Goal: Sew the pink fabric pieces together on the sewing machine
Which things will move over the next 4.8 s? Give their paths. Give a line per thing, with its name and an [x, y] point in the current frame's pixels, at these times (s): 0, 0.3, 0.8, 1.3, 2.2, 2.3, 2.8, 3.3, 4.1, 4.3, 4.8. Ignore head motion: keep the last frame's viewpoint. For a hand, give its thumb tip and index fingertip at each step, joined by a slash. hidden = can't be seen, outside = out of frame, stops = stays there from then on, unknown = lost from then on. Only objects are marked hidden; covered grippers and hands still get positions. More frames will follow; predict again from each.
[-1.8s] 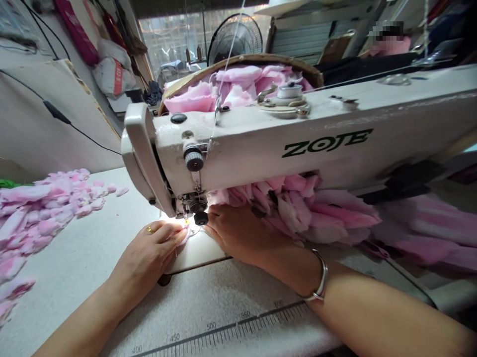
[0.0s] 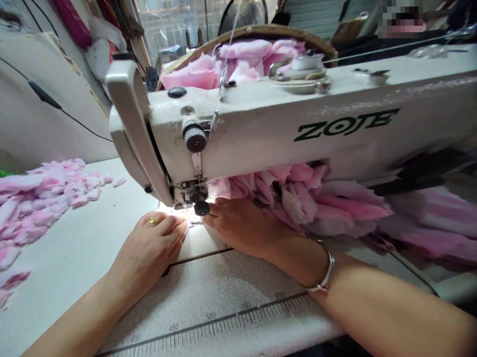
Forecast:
pink fabric petal piece: [181, 222] [180, 220] [179, 221] [180, 221] [175, 219] [174, 218] [171, 215] [172, 215] [167, 209] [166, 208] [163, 211]
left hand: [185, 236]/[191, 225] [182, 232]/[187, 226] [180, 225]/[184, 222] [185, 231]/[187, 230] [183, 241]/[194, 230] [183, 242]/[195, 231] [180, 240]/[192, 228] [177, 247]/[197, 225] [179, 237]/[196, 222] [178, 238]/[196, 221] [174, 233]/[186, 228]

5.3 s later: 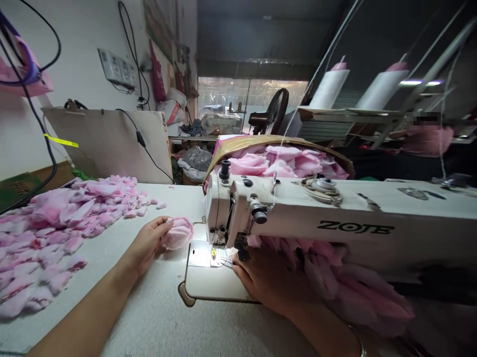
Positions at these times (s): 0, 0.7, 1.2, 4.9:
pink fabric petal piece: [177, 233] [177, 229] [184, 207] hidden
left hand: [177, 221]/[178, 224] [175, 217]/[175, 221] [181, 198]/[179, 201] unknown
right hand: [239, 264]/[241, 267] [240, 265]/[240, 260] [247, 263]/[242, 257] [231, 284]/[234, 294]

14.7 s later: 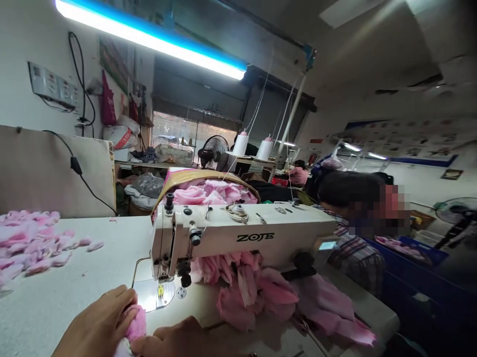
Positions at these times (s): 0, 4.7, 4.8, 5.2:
pink and white fabric piece: [133, 327] [122, 336] stops
metal tweezers: hidden [145, 312] [145, 312] [151, 332]
left hand: [136, 309]/[131, 320] outside outside outside

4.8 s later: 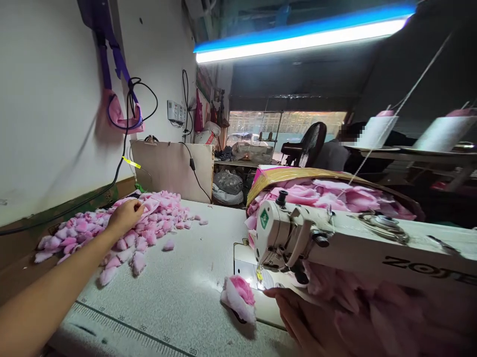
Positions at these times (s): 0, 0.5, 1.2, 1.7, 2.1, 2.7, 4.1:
light pink fabric piece: [148, 206] [163, 233] outside outside [227, 301] [240, 287] [240, 287]
metal tweezers: [262, 291] [275, 309] outside outside outside [246, 356] [263, 294]
left hand: [147, 207]/[142, 208] [161, 227]/[156, 233] outside outside [234, 300]/[237, 303] [237, 297]/[248, 294] [244, 311]/[256, 305]
right hand: [280, 299]/[268, 295] [276, 319]/[258, 303] outside outside outside/[272, 340] [261, 338]/[246, 315] [289, 307]/[267, 296]

